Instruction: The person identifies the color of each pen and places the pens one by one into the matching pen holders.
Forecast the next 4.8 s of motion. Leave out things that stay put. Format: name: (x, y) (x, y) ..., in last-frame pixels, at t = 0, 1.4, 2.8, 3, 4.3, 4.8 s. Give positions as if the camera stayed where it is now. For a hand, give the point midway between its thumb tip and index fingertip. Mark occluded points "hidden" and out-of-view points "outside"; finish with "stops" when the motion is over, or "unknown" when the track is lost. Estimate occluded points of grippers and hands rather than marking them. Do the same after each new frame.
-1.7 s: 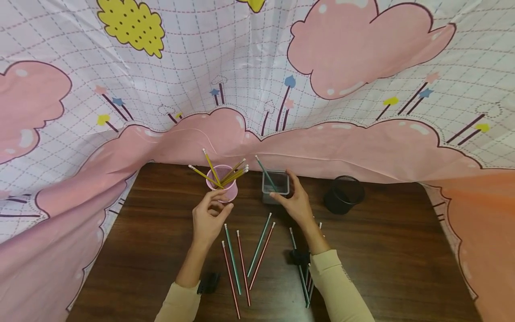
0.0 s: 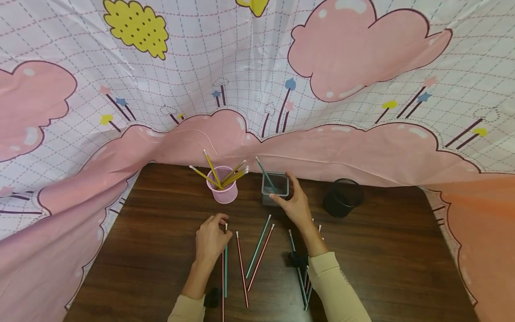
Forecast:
teal pencil with white tip: (226, 261) (238, 246) (254, 226) (256, 223) (262, 202) (261, 191)
left hand: (232, 223) (238, 211) (252, 192) (255, 188) (258, 169) (256, 159)

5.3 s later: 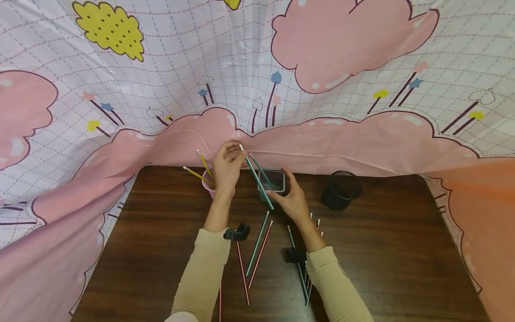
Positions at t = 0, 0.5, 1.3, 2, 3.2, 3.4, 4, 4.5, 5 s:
teal pencil with white tip: (257, 177) (255, 166) (256, 162) (262, 172) stops
left hand: (248, 147) (243, 140) (244, 136) (246, 137) (244, 152) (245, 156) (246, 167) (250, 178) (254, 186)

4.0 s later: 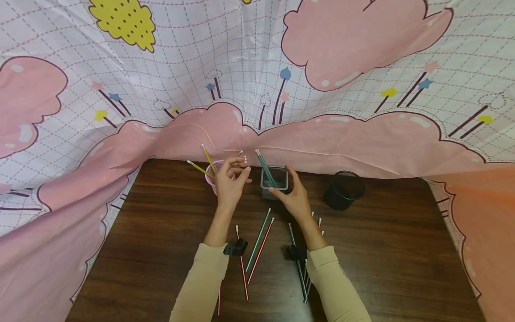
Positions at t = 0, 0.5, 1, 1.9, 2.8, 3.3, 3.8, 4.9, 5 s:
left hand: (251, 164) (254, 175) (257, 183) (265, 199) (269, 212) (272, 216) stops

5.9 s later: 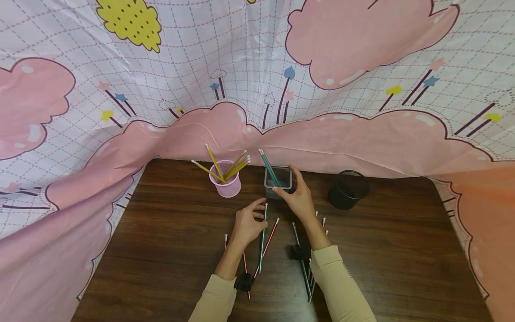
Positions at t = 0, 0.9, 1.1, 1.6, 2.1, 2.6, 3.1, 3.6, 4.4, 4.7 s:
teal pencil with white tip: (263, 239) (265, 233) (266, 230) (265, 225) (266, 214) (266, 207) (265, 199) (265, 190) (265, 176) (265, 172)
left hand: (268, 209) (268, 203) (268, 201) (270, 195) (268, 185) (267, 179) (266, 171) (264, 163) (261, 152) (260, 148)

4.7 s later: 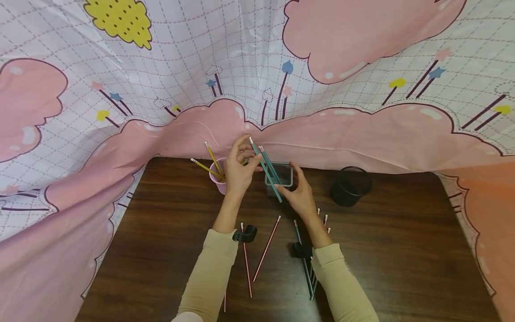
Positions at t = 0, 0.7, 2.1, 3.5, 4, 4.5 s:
left hand: (259, 146) (258, 141) (261, 140) (270, 161) (272, 168) (273, 171)
right hand: (286, 173) (286, 174) (286, 174) (294, 184) (296, 188) (298, 194)

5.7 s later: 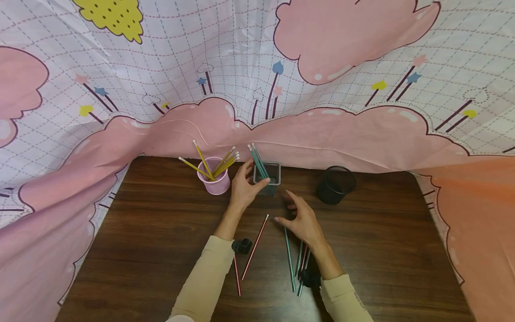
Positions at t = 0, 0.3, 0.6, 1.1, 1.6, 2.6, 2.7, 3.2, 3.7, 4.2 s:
teal pencil with white tip: (289, 255) (289, 255) (289, 255) (289, 255) (289, 252) (282, 241) (283, 238) (285, 228) (287, 216) (287, 206)
right hand: (284, 204) (282, 211) (282, 217) (285, 220) (286, 220) (290, 209) (291, 207) (296, 197) (298, 187) (299, 177)

